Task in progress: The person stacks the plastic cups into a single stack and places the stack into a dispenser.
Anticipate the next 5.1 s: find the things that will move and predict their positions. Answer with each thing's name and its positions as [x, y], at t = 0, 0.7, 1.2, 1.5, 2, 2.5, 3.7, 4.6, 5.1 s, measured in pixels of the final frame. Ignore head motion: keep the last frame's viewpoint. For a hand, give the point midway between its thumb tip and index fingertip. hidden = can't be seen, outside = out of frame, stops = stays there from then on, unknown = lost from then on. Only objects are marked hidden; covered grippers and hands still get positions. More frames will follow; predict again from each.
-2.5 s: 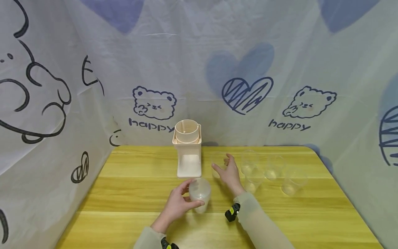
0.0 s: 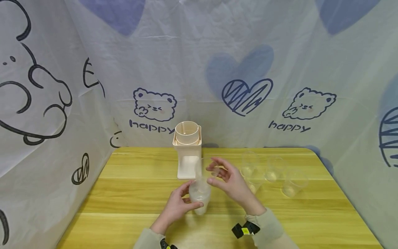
clear plastic cup: [205, 172] [201, 179] [200, 184] [200, 187] [200, 190] [200, 192] hidden hidden hidden
right hand: [207, 166] [204, 172] [203, 176] [203, 179] [203, 181] [203, 183] [213, 175] [247, 165] [251, 169]

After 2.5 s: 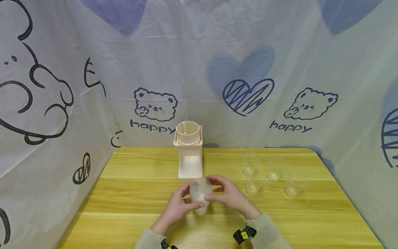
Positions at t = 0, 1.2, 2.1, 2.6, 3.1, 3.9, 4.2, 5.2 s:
right hand: [204, 183] [214, 175] [248, 166] [252, 170] [253, 172] [251, 174] [251, 173] [248, 169]

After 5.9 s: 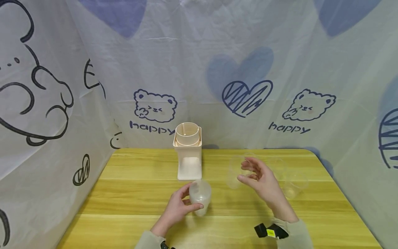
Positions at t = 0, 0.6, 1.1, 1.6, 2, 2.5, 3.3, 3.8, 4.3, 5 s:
clear plastic cup: [238, 173] [225, 172] [214, 173] [209, 174] [205, 177] [204, 182] [203, 186] [203, 189] [202, 192] [202, 193]
right hand: [237, 164] [226, 163] [216, 166] [210, 167] [207, 169] [206, 173] [205, 178] [206, 181] [205, 183] [204, 185]

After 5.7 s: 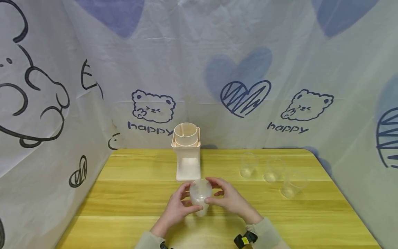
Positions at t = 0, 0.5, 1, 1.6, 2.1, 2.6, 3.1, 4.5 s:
clear plastic cup: [248, 166] [248, 166] [248, 166] [248, 166] [248, 166] [248, 166] [245, 165] [234, 163]
right hand: [204, 185] [220, 173] [238, 160] [242, 157] [242, 154] [241, 154] [240, 156] [232, 154]

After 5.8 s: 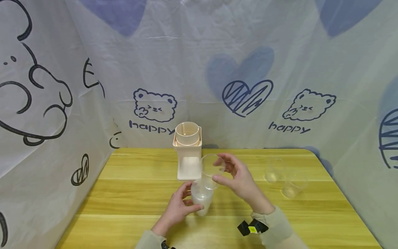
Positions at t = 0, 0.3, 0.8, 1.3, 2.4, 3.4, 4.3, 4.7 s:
clear plastic cup: [211, 172] [207, 175] [204, 180] [202, 186] [202, 192] hidden hidden hidden
right hand: [213, 164] [208, 167] [206, 172] [204, 177] [204, 184] [217, 178] [256, 168] [278, 163]

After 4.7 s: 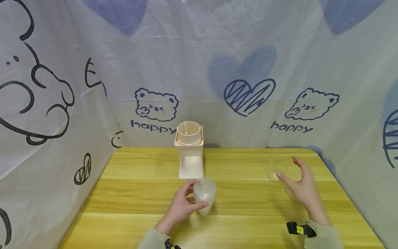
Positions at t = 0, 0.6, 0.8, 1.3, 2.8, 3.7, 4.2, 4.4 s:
clear plastic cup: [295, 185] [295, 185] [295, 185] [296, 185] [298, 185] [282, 173] [264, 171] [258, 170]
right hand: [281, 162] [292, 167] [292, 169] [293, 170] [296, 172] [284, 162] [263, 161] [256, 160]

